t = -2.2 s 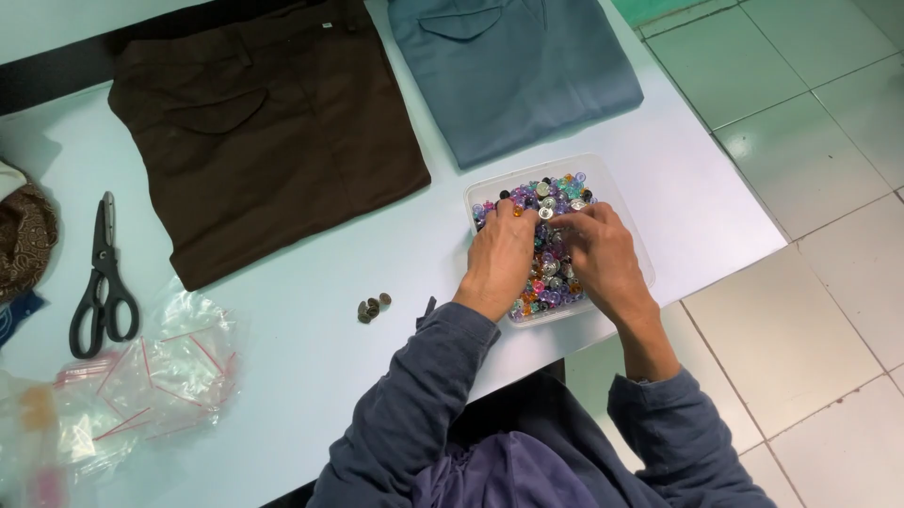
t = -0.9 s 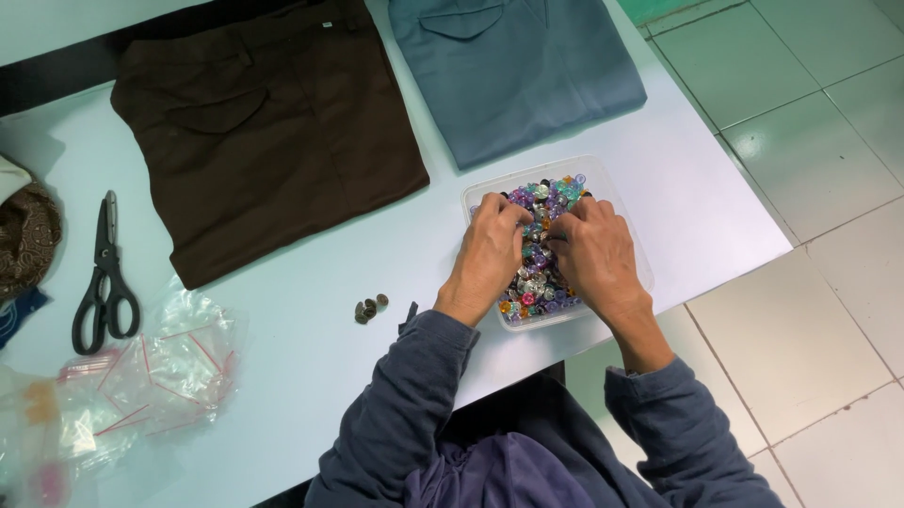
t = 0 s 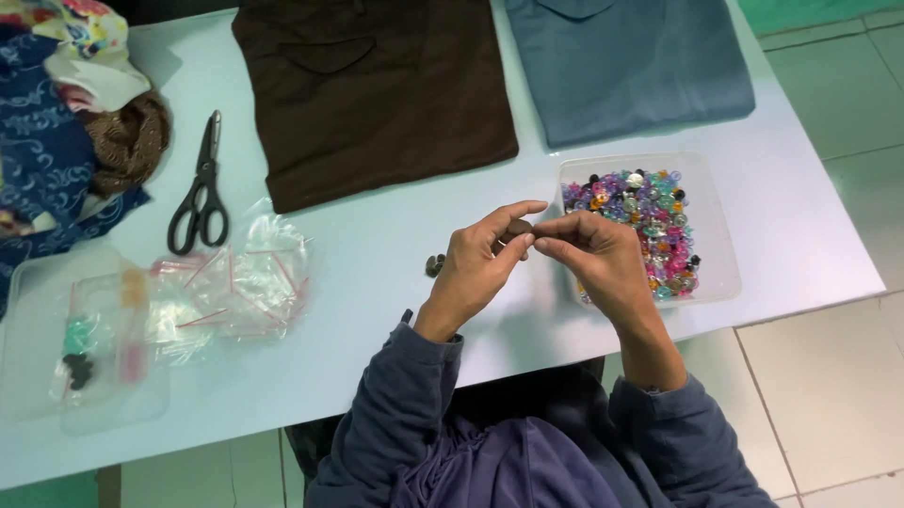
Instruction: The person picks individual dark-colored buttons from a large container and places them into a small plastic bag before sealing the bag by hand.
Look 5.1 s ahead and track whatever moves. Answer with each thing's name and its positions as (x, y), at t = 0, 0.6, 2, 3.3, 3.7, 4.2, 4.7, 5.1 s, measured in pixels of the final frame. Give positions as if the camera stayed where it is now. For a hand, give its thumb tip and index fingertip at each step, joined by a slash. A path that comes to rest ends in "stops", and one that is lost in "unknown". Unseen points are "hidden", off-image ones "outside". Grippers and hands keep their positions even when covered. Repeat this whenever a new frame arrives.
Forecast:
dark round button: (520, 229) (447, 257) (444, 258) hidden hidden hidden hidden hidden
left hand: (527, 238)/(540, 205) (441, 283)/(429, 245) (437, 264)/(430, 243) (611, 221)/(613, 207) (579, 213)/(578, 211) (664, 161)/(621, 180) (674, 191)/(659, 225) (683, 194)/(668, 229)
right hand: (534, 243)/(537, 224) (453, 246)/(444, 240) (472, 251)/(452, 235) (645, 225)/(644, 209) (696, 230)/(672, 196) (675, 224)/(646, 189) (689, 239)/(658, 207) (686, 248)/(659, 218)

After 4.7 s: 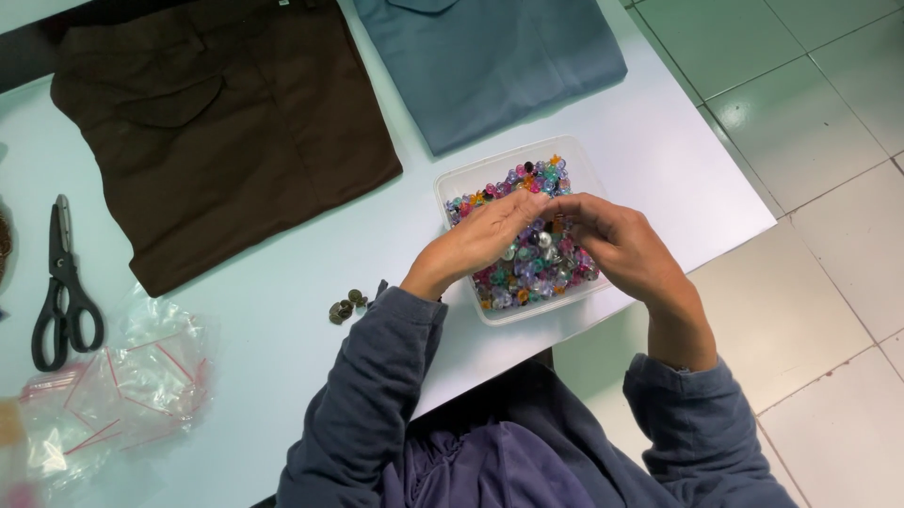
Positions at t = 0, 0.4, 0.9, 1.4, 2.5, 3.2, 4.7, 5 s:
dark round button: hidden hidden hidden hidden hidden (548, 248) (362, 297) (360, 298)
left hand: (542, 191)/(547, 220) (545, 197)/(553, 225) (533, 195)/(556, 210) (527, 200)/(556, 196) (539, 279)/(541, 276) (517, 250)/(519, 246) (363, 320)/(342, 287) (363, 318)/(350, 292)
right hand: (578, 229)/(542, 203) (578, 237)/(546, 213) (576, 240)/(557, 199) (571, 241)/(558, 199) (567, 291)/(566, 284) (554, 241)/(560, 243) (367, 288)/(366, 287) (365, 290)/(364, 289)

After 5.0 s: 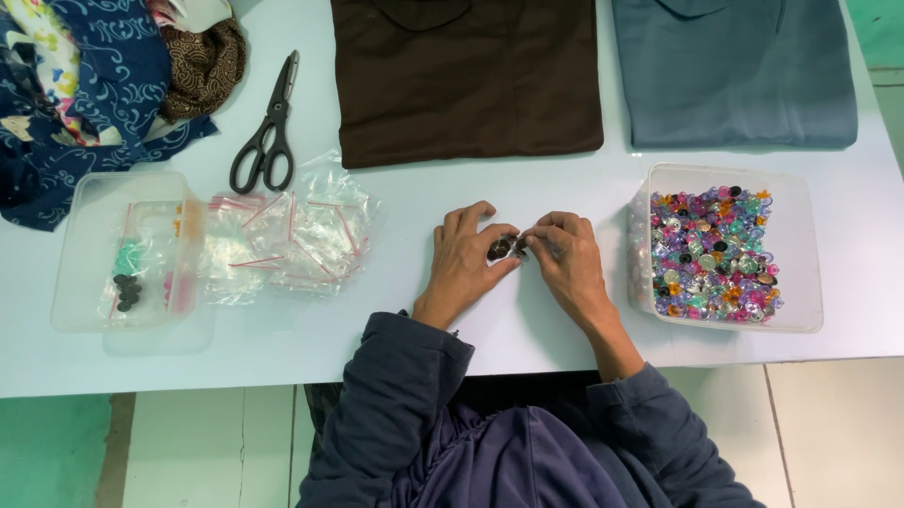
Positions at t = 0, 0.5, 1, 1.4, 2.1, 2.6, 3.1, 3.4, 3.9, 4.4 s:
small clear zip bag with red seal line: hidden hidden hidden (308, 264) (318, 256) (447, 315) (473, 319) (476, 338) (518, 326) (529, 324)
left hand: (516, 264)/(513, 235) (513, 265)/(510, 233) (314, 257)/(317, 246) (306, 276)/(297, 262) (280, 279)/(300, 269) (435, 315)/(438, 313) (428, 326)/(429, 324) (488, 366)/(478, 296) (519, 328)/(511, 324) (530, 323)/(523, 319)
right hand: (531, 238)/(528, 237) (533, 237)/(527, 229) (387, 246)/(380, 235) (328, 260)/(329, 241) (366, 243)/(367, 239) (515, 278)/(477, 275) (516, 315)/(518, 328) (509, 343)/(513, 339) (546, 335)/(549, 314) (542, 328)/(541, 323)

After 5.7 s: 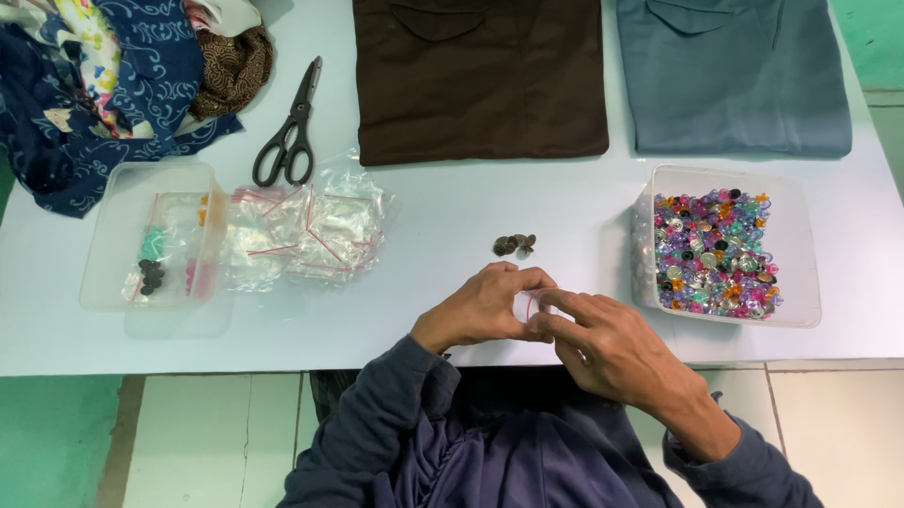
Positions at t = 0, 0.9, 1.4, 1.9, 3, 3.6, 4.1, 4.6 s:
small clear zip bag with red seal line: (531, 306) (498, 277) (505, 287) (512, 278) (489, 296) (495, 292) (502, 262) (466, 244)
dark round button: (524, 250) (537, 264) (519, 286) hidden (495, 318) (490, 314) hidden hidden
left hand: (552, 345)/(550, 303) (527, 297)/(517, 278) (532, 323)/(533, 286) (512, 279)/(506, 274) (480, 275)/(485, 277) (485, 272)/(496, 276) (485, 260)/(485, 266) (453, 258)/(465, 258)
right hand: (561, 326)/(536, 327) (549, 262)/(540, 260) (536, 289)/(528, 285) (525, 283)/(528, 282) (536, 235)/(536, 229) (518, 282)/(509, 279) (532, 262)/(512, 247) (540, 243)/(532, 231)

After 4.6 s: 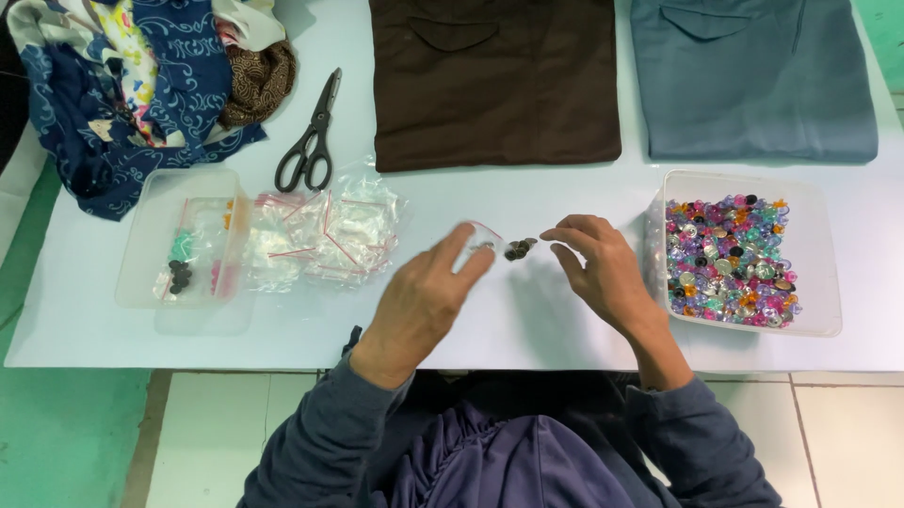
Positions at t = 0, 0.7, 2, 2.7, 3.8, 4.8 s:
small clear zip bag with red seal line: (482, 246) (504, 262) (491, 266) (483, 242) (475, 248) (473, 246)
dark round button: (528, 243) (517, 260) hidden hidden hidden hidden
left hand: (468, 260)/(480, 260) (503, 280)/(504, 283) (496, 287)/(501, 284) (482, 264)/(492, 259) (476, 264)/(480, 263) (470, 260)/(470, 259)
right hand: (556, 246)/(548, 235) (524, 263)/(525, 254) (506, 264)/(502, 258) (525, 259)/(518, 242) (523, 254)/(513, 246) (511, 260)/(504, 244)

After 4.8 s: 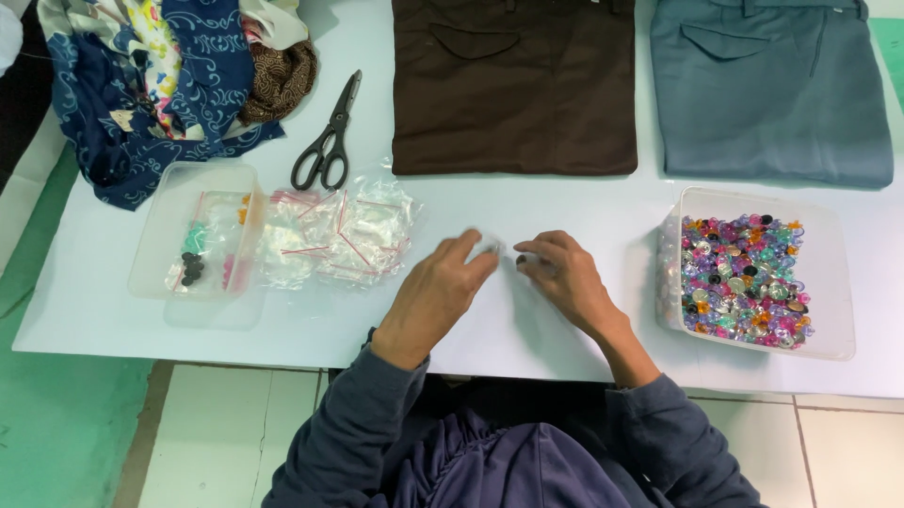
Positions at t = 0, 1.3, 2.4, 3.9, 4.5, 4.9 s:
small clear zip bag with red seal line: (493, 253) (503, 264) (532, 233) (546, 227) (537, 225) (535, 232)
left hand: (489, 267)/(488, 265) (501, 276)/(501, 273) (524, 247)/(523, 245) (535, 264)/(533, 248) (536, 261)/(532, 258) (536, 275)/(527, 257)
right hand: (526, 268)/(521, 252) (556, 243)/(549, 230) (528, 251)/(531, 245) (541, 246)/(536, 249) stops

